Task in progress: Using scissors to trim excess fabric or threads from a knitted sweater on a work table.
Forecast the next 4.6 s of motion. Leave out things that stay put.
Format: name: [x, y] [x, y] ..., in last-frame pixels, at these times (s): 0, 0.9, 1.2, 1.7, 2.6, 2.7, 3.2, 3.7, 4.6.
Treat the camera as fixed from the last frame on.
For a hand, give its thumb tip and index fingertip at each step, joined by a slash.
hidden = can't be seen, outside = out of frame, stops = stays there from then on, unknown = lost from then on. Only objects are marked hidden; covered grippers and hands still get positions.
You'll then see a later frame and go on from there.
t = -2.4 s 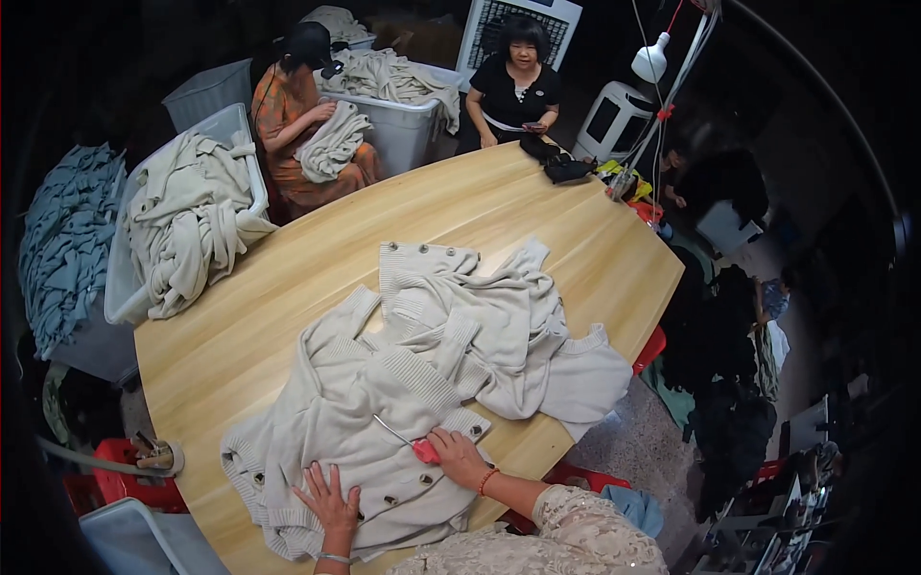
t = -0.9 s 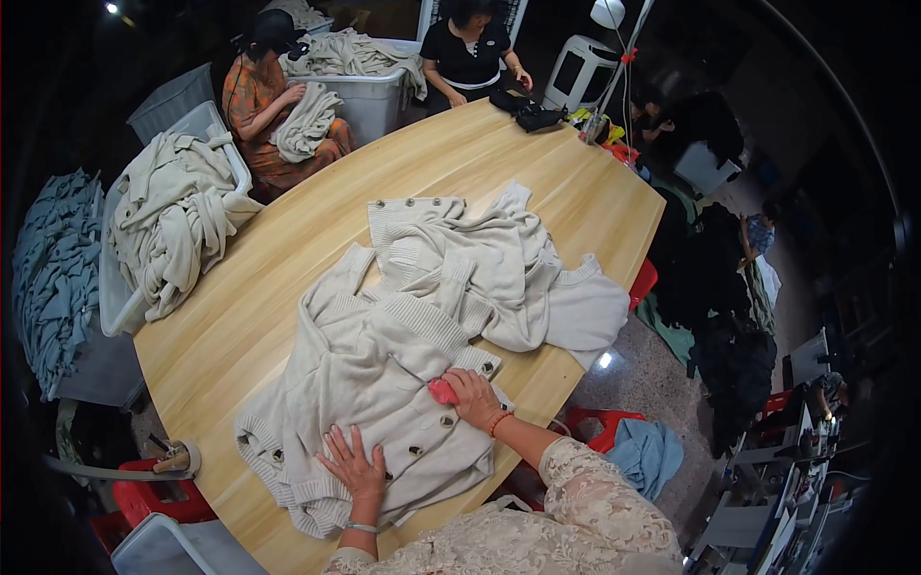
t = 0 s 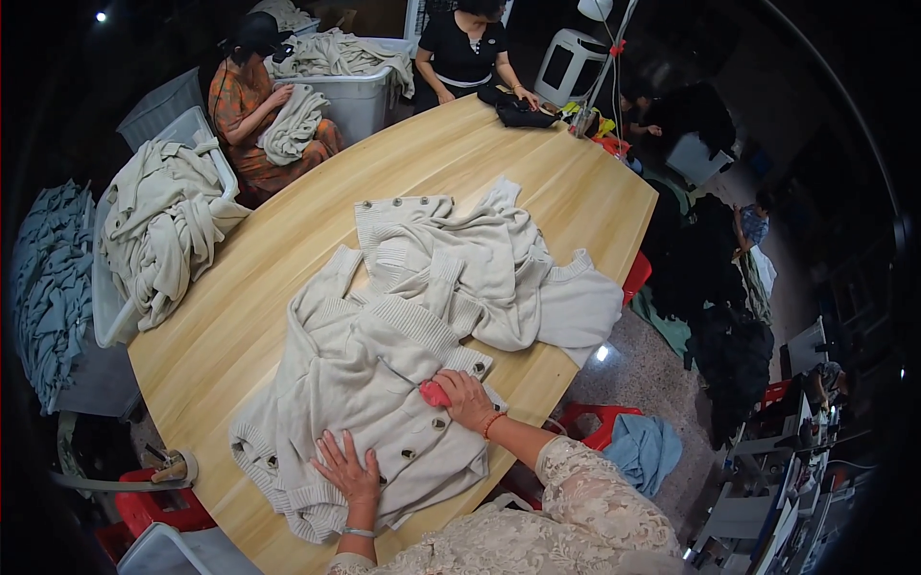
red air blow gun with metal nozzle: [433, 392] [433, 392] [433, 392] [433, 392] [435, 392] [435, 392] [437, 392] [441, 389] [452, 368]

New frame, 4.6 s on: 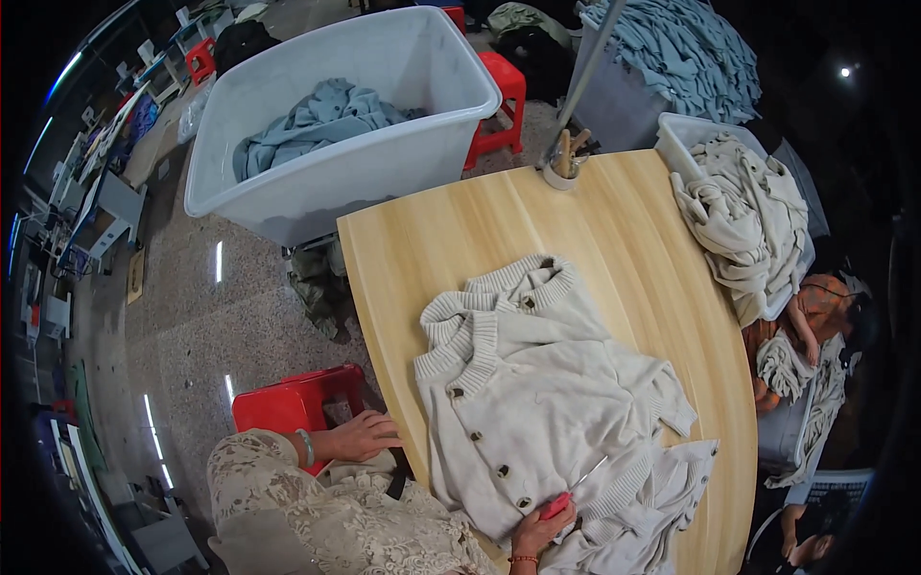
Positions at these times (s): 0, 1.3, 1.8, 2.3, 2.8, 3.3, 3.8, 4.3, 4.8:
red air blow gun with metal nozzle: [555, 506] [548, 520] [550, 512] [551, 508] [552, 509] [549, 505] [507, 552] stops
left hand: [385, 451]/[403, 440] [390, 412]/[396, 398] [407, 405]/[415, 391] [413, 387]/[423, 375] [439, 366]/[452, 355] [457, 382]/[478, 374] [419, 386]/[442, 382] [418, 382]/[426, 372] [416, 383]/[424, 372]
right hand: [547, 508]/[569, 498] [535, 533]/[539, 527] [531, 523]/[543, 517] [532, 517]/[545, 512] [528, 512]/[554, 509] [529, 502]/[558, 512] [450, 563]/[460, 563] outside outside

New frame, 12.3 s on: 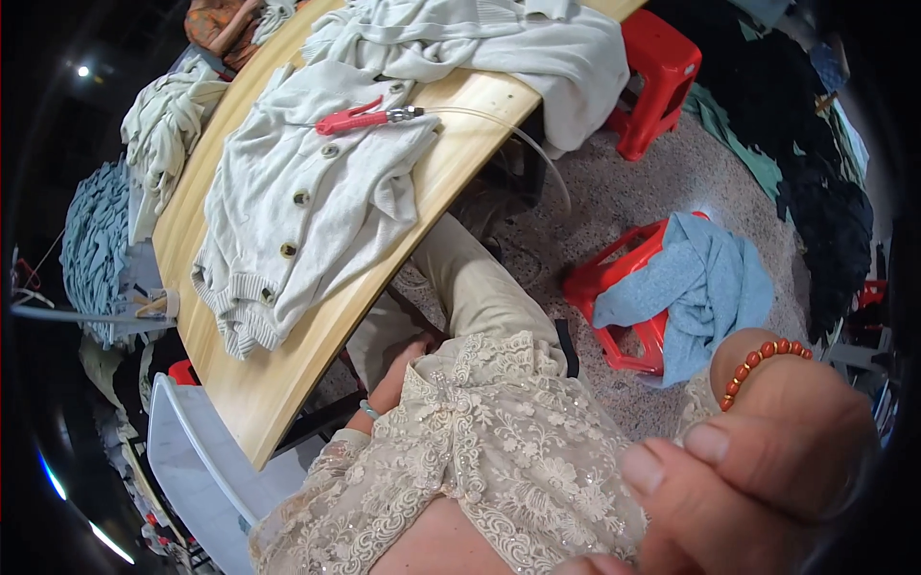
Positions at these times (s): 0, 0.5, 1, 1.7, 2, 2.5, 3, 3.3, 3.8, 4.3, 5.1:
red air blow gun with metal nozzle: [350, 121] [350, 121] [350, 121] [350, 121] [350, 121] [350, 121] [350, 121] [350, 121] [350, 121] [350, 121] [508, 127]
left hand: [429, 353]/[432, 345] [442, 356]/[440, 349] [434, 355]/[432, 353] [448, 313]/[445, 311] [469, 287]/[465, 285] [456, 293]/[452, 292] [459, 295]/[455, 299] [470, 332]/[465, 335] [449, 361]/[453, 352] [304, 327]/[275, 304] [283, 307]/[268, 291]

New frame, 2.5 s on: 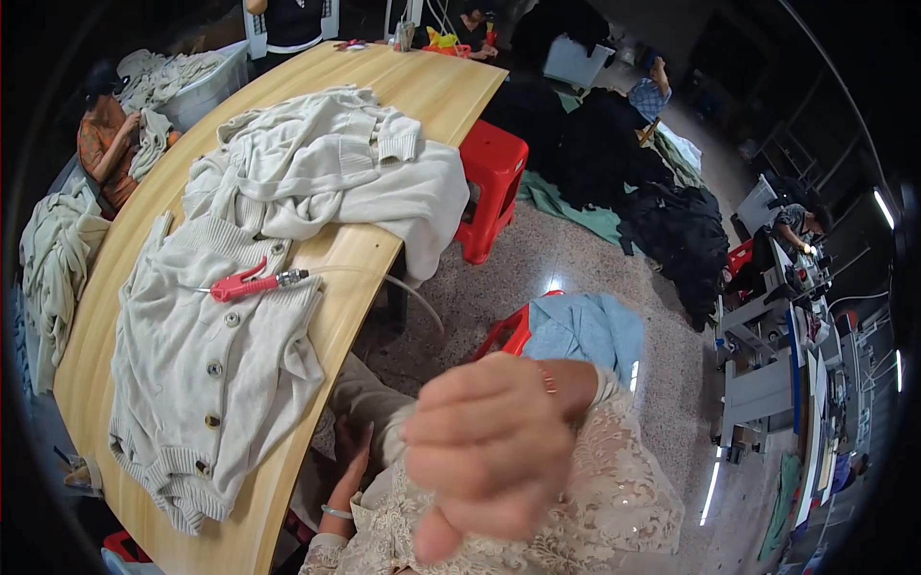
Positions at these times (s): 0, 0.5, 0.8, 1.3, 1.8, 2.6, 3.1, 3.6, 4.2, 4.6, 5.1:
red air blow gun with metal nozzle: [242, 286] [242, 286] [242, 286] [242, 286] [242, 286] [383, 278] [377, 256] [292, 175] [449, 118] [426, 104] [257, 128]
cream knitted button cardigan: [317, 144] [317, 144] [317, 144] [317, 144] [317, 144] [317, 144] [317, 144] [317, 146] [336, 152] [313, 160] [129, 252]
left hand: [362, 431]/[358, 431] [367, 432]/[366, 437] [391, 461]/[387, 465] [388, 491]/[388, 482] [246, 494]/[212, 475] [215, 477]/[196, 463] [214, 473]/[197, 461] [188, 407]/[174, 395] [327, 202]/[318, 156] [194, 118]/[203, 113] unknown
right hand: [403, 525]/[435, 492] [392, 433]/[380, 414] [387, 441]/[385, 435] [405, 454]/[402, 438] [286, 410]/[273, 406] [412, 302]/[413, 284] [392, 284]/[399, 277] [304, 204]/[307, 181] [432, 183]/[437, 153] [435, 144]/[437, 120] [288, 178]/[267, 165]

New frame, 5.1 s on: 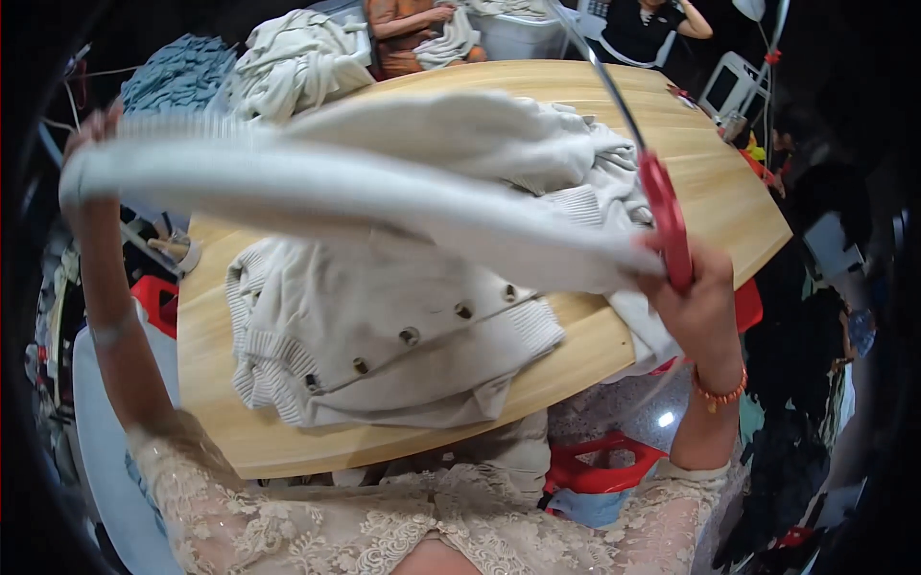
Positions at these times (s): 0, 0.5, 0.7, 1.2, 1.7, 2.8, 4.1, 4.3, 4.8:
red air blow gun with metal nozzle: [663, 208] [577, 276] [633, 291] [638, 383] [382, 362] [602, 180] [587, 160] [518, 191] [552, 132]
cream knitted button cardigan: [417, 172] [409, 258] [433, 243] [415, 246] [391, 243] [445, 235] [453, 272] [425, 282] [449, 250]
left hand: [114, 132]/[121, 124] [259, 313]/[255, 323] [265, 307]/[259, 295] [531, 368]/[544, 326] [530, 369]/[551, 332] [438, 342]/[442, 334] [422, 420]/[442, 415] [408, 424]/[442, 416] [314, 233]/[328, 215]
right hand: [645, 275]/[637, 244] [591, 305]/[602, 303] [644, 316]/[655, 305] [640, 401]/[648, 386] [420, 375]/[417, 357] [584, 198]/[592, 214] [566, 186]/[589, 196] [498, 228]/[533, 221] [546, 163]/[557, 160]

